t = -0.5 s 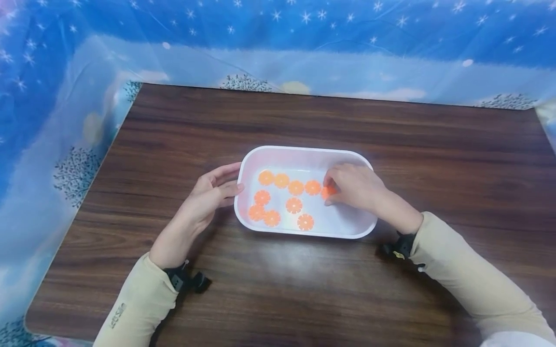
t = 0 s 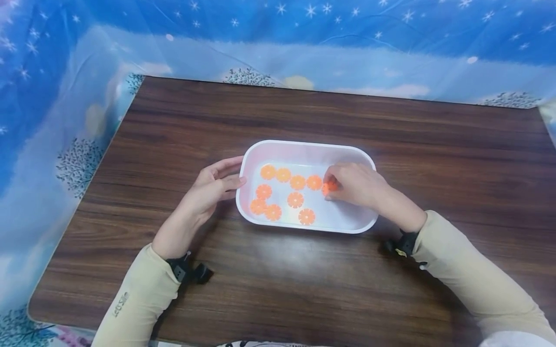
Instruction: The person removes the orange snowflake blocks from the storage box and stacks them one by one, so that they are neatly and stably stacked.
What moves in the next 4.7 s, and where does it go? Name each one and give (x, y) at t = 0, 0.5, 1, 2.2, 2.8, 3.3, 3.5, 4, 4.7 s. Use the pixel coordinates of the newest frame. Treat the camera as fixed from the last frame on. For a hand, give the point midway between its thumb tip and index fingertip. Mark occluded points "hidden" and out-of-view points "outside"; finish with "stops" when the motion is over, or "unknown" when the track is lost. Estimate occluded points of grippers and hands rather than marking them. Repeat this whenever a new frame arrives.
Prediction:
orange snowflake block: (330, 187) (330, 186) (328, 189) (397, 190) (396, 195) (391, 199) (391, 201) stops
right hand: (318, 191) (317, 190) (320, 191) (384, 193) (381, 196) (378, 200) (377, 201) (375, 200) (383, 179)

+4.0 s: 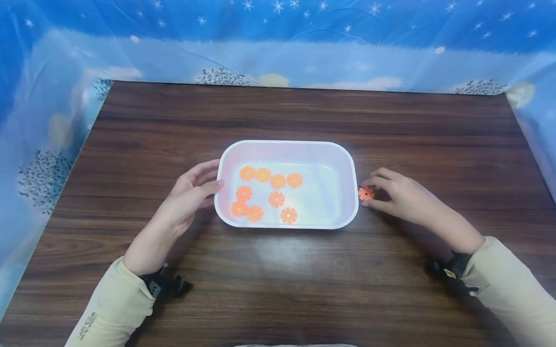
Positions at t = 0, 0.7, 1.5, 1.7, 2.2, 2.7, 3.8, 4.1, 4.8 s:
orange snowflake block: (295, 180) (295, 180) (295, 180) (295, 180) (295, 180) (293, 182) (293, 181) (295, 180) (323, 177)
right hand: (354, 195) (359, 173) (301, 163) (291, 169) (285, 179) (284, 184) (282, 185) (283, 185) (314, 181)

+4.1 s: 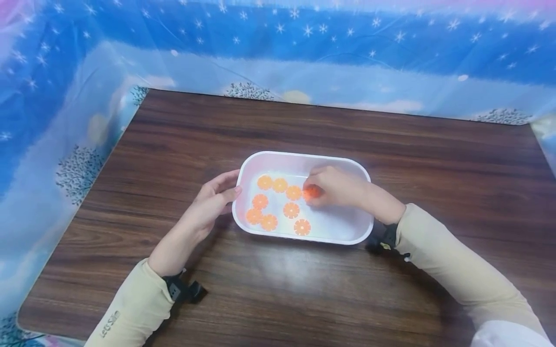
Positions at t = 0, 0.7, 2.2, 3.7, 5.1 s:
orange snowflake block: (313, 192) (342, 190) (384, 212) stops
right hand: (300, 196) (333, 193) (372, 212) (373, 210) (301, 214)

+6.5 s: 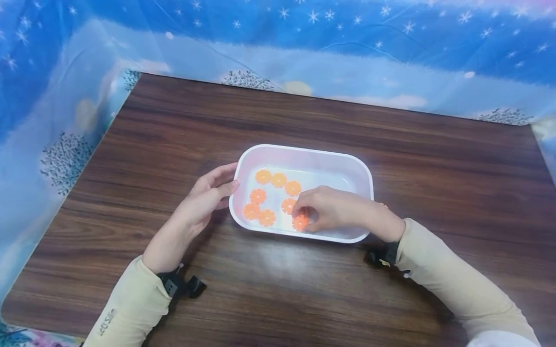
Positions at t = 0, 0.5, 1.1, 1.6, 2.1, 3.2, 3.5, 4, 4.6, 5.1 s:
orange snowflake block: (301, 223) (301, 222) (339, 205) (385, 203) (391, 210) (385, 208) stops
right hand: (294, 222) (294, 223) (332, 205) (375, 203) (382, 209) (374, 208) (374, 208) (373, 208) (374, 207) (376, 194)

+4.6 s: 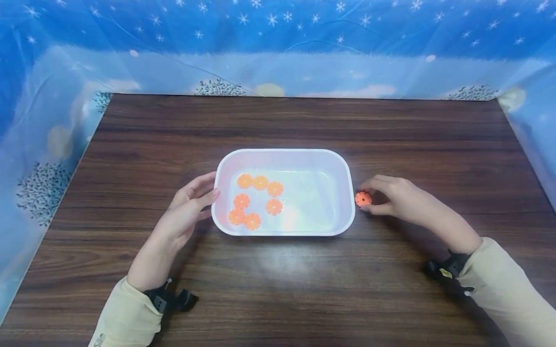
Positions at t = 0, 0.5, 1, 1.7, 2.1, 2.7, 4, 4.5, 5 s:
orange snowflake block: (275, 207) (275, 207) (275, 207) (275, 207) (275, 207) (272, 212) (272, 210) (277, 203) (319, 191)
right hand: (353, 199) (352, 186) (328, 179) (276, 200) (266, 209) (263, 213) (265, 213) (270, 207) (311, 194)

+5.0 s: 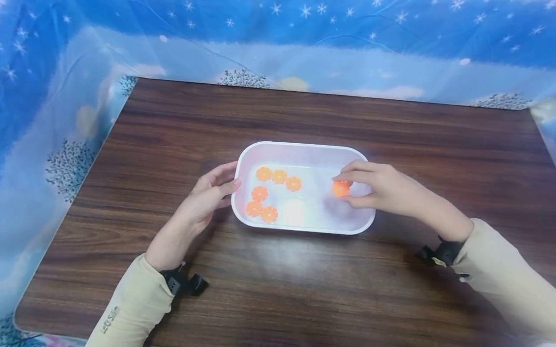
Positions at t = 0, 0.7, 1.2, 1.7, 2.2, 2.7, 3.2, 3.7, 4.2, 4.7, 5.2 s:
orange snowflake block: (341, 189) (380, 189) (388, 194) (385, 199) (385, 200) (384, 200) (383, 201) (382, 203) (382, 203) (382, 203) hidden
right hand: (333, 192) (370, 191) (377, 197) (375, 200) (375, 201) (374, 202) (375, 199) (375, 191) (369, 166) (323, 168) (294, 173)

